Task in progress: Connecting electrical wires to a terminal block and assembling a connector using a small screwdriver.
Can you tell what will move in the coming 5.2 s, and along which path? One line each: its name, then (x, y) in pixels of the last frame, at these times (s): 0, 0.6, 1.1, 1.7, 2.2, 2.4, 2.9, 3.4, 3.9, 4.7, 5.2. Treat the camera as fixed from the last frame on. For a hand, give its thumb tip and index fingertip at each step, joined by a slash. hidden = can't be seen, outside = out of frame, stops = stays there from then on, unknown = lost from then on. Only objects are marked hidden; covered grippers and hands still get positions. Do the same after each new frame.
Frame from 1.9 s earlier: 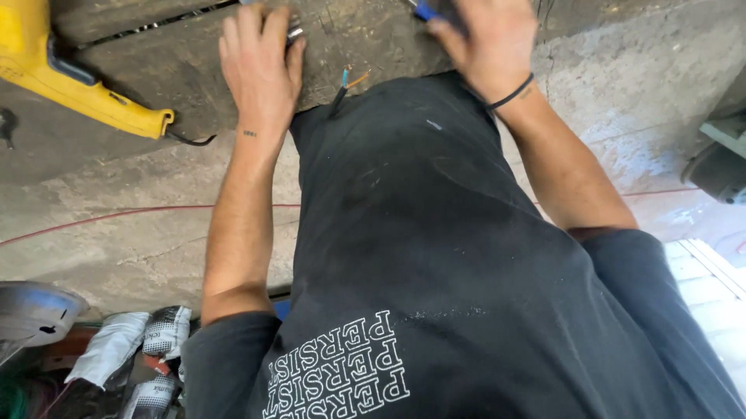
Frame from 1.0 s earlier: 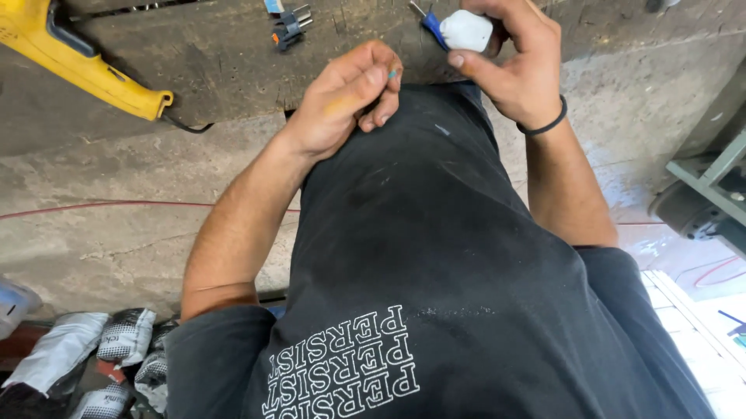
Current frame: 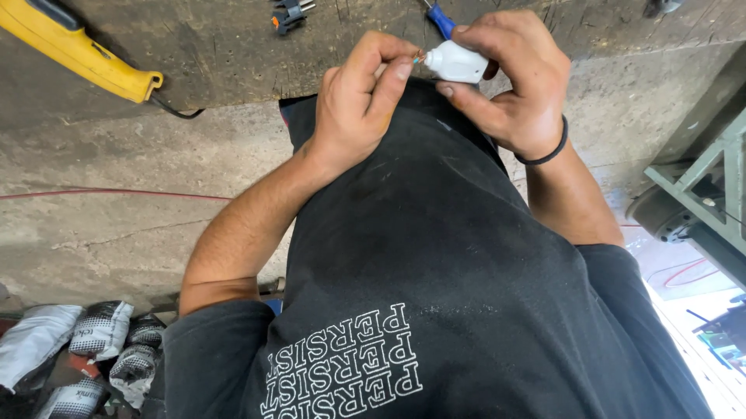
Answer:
black cable with blue and brown wires: (415, 59) (415, 66) (414, 72) (399, 75) (395, 68) (388, 67) (391, 73) (394, 79) (399, 78) (409, 75) (361, 90)
white plug housing: (456, 63) (444, 76) (452, 68) (461, 66) (455, 65) (448, 67) (439, 75) (434, 72) (435, 69) (381, 81) hidden
left hand: (404, 65)/(409, 54) (406, 66)/(411, 54) (403, 63)/(410, 61) (410, 72)/(416, 71) (408, 66)/(413, 65) (407, 63)/(410, 61) (389, 71)/(404, 67) (421, 90)/(408, 54) (395, 85)/(390, 82) (369, 84)/(388, 41) (353, 103)/(365, 66)
right hand: (441, 78)/(460, 36) (433, 81)/(460, 55) (440, 79)/(460, 39) (446, 83)/(462, 38) (441, 77)/(459, 39) (447, 76)/(455, 49) (423, 84)/(452, 53) (428, 92)/(430, 44) (427, 94)/(428, 45) (405, 80)/(407, 66) (364, 94)/(373, 78)

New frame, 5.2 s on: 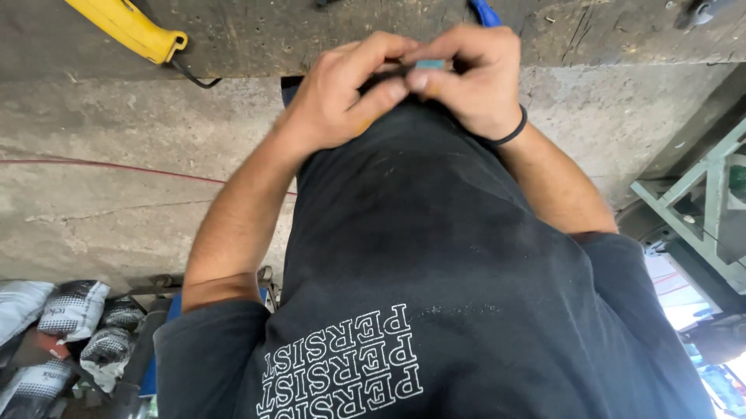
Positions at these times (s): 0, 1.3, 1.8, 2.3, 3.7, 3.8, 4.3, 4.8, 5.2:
black cable with blue and brown wires: (402, 71) (418, 25) (399, 19) (413, 52) (300, 46) (343, 60) (384, 78) (373, 69) (389, 103)
white plug housing: hidden hidden hidden hidden (313, 78) (318, 76) (338, 70) (359, 63) (377, 58)
black and orange plug terminal block: (325, 2) (325, 2) (325, 2) (325, 2) outside (386, 4) (417, 57) (419, 69) (430, 126)
small blue screwdriver: (485, 12) (485, 12) (485, 12) (485, 12) (485, 12) (485, 12) (485, 12) (490, 16) (485, 32)
left hand: (400, 82)/(415, 44) (410, 18)/(407, 22) (409, 24)/(416, 17) (412, 58)/(420, 53) (304, 60)/(298, 41) (342, 73)/(336, 45) (419, 96)/(416, 19) (412, 92)/(430, 54) (415, 129)/(436, 111)
right hand: (409, 74)/(417, 59) (425, 30)/(433, 26) (420, 46)/(427, 40) (425, 57)/(430, 31) (382, 2)/outside (396, 13)/outside (418, 79)/(441, 38) (473, 39)/(496, 9) (492, 51)/(493, 23)

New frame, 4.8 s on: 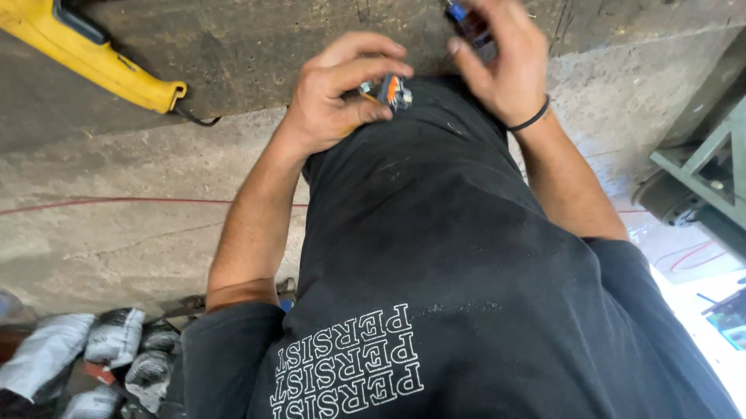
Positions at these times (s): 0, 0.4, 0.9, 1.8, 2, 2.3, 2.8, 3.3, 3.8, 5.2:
black cable with blue and brown wires: (353, 94) (374, 123) (382, 107) (380, 110) (381, 111) (380, 111) (382, 105) (387, 92) (366, 67) (372, 54)
white plug housing: (340, 90) (356, 83) hidden hidden hidden hidden hidden hidden hidden hidden
black and orange plug terminal block: (394, 92) (412, 142) (402, 131) (397, 139) (397, 140) (397, 140) (403, 133) (402, 114) (391, 92) (420, 57)
small blue screwdriver: (466, 21) (464, 37) (467, 106) (461, 115) (464, 113) (462, 113) (481, 104) (467, 93) (441, 92) (459, 59)
left hand: (393, 112)/(406, 72) (401, 145)/(420, 124) (393, 131)/(411, 114) (389, 135)/(412, 126) (389, 137)/(412, 127) (390, 136)/(412, 125) (392, 129)/(414, 118) (390, 105)/(386, 77) (373, 73)/(369, 59) (368, 57)/(373, 52)
right hand: (450, 47)/(469, 16) (470, 57)/(468, 28) (499, 89)/(467, 95) (479, 110)/(459, 99) (481, 123)/(467, 89) (475, 120)/(480, 98) (489, 116)/(491, 68) (417, 114)/(405, 79) (412, 101)/(389, 79) (425, 77)/(425, 45)

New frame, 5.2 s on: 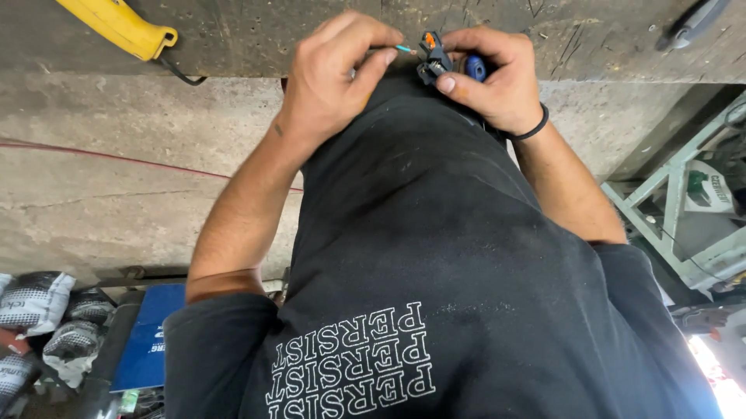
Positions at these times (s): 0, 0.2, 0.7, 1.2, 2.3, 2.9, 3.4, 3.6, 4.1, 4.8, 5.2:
black cable with blue and brown wires: (394, 48) (412, 59) (414, 62) hidden (409, 88) (403, 93) (397, 97) (384, 109) hidden hidden hidden
black and orange plug terminal block: (434, 59) (431, 58) (426, 58) (421, 66) (414, 77) (424, 88) (408, 92) (393, 107) (406, 109) stops
small blue screwdriver: (474, 69) (473, 67) (471, 68) (466, 79) hidden (511, 96) (458, 92) (445, 97) (450, 116) (435, 116) (444, 113)
left hand: (389, 49)/(395, 45) (400, 54)/(405, 55) (399, 55)/(409, 56) (397, 63)/(398, 69) (404, 83)/(396, 89) (407, 89)/(405, 92) (390, 94)/(390, 90) (379, 103)/(381, 101) (390, 108)/(393, 104) stops
right hand: (438, 80)/(441, 48) (435, 83)/(439, 49) (426, 81)/(432, 50) (420, 87)/(424, 52) (423, 101)/(416, 67) (512, 108)/(531, 47) (444, 103)/(466, 57) (429, 115)/(446, 68) (459, 128)/(452, 88) (442, 133)/(436, 98) (440, 133)/(461, 98)

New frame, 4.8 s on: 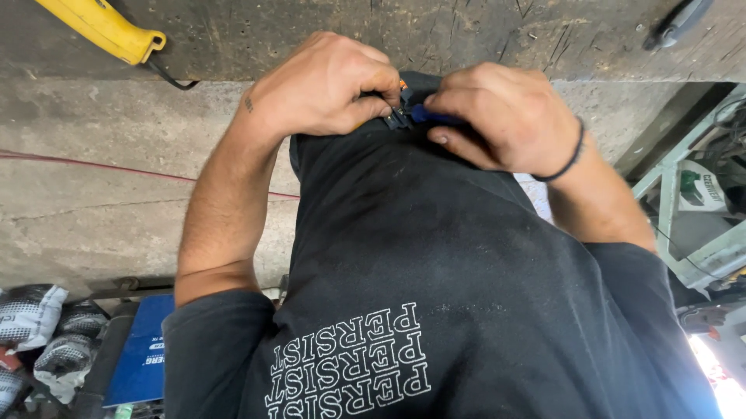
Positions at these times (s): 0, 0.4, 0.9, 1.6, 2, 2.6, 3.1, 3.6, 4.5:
right hand: (439, 131)/(432, 96) (437, 131)/(457, 95) (439, 132)/(445, 105) (435, 129)/(460, 102) (434, 138)/(467, 101) (449, 128)/(463, 102) (454, 119)/(464, 103) (457, 121)/(462, 107) (435, 137)/(490, 115)

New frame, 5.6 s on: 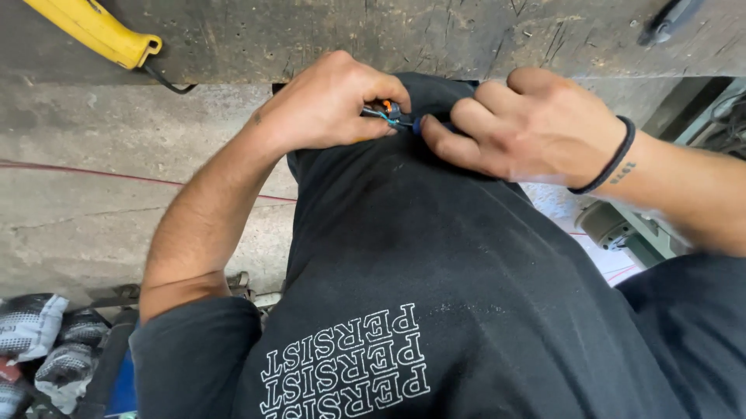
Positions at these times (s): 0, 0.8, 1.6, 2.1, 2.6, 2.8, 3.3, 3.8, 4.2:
black cable with blue and brown wires: (372, 112) (376, 112) (391, 115) (395, 114) (399, 112) (398, 110) (384, 121) (384, 122) (389, 111)
black and orange plug terminal block: (392, 113) (393, 113) (406, 113) (410, 112) (411, 110) (411, 107) (404, 118) (399, 117) (416, 103)
small blue screwdriver: (418, 126) (439, 124) (432, 123) (433, 121) (447, 114) (450, 110) (429, 125) (443, 127) (489, 109)
left hand: (389, 128)/(406, 109) (389, 127)/(404, 112) (400, 123)/(416, 111) (405, 123)/(417, 110) (406, 121)/(417, 107) (410, 123)/(418, 107) (405, 128)/(413, 112) (402, 130)/(406, 114) (409, 121)/(427, 83)
right hand: (459, 118)/(431, 119) (439, 136)/(458, 109) (456, 110)/(449, 111) (452, 117)/(458, 112) (443, 120)/(454, 135) (448, 123)/(454, 127) (457, 125)/(446, 121) (440, 133)/(451, 123) (472, 125)/(484, 99)

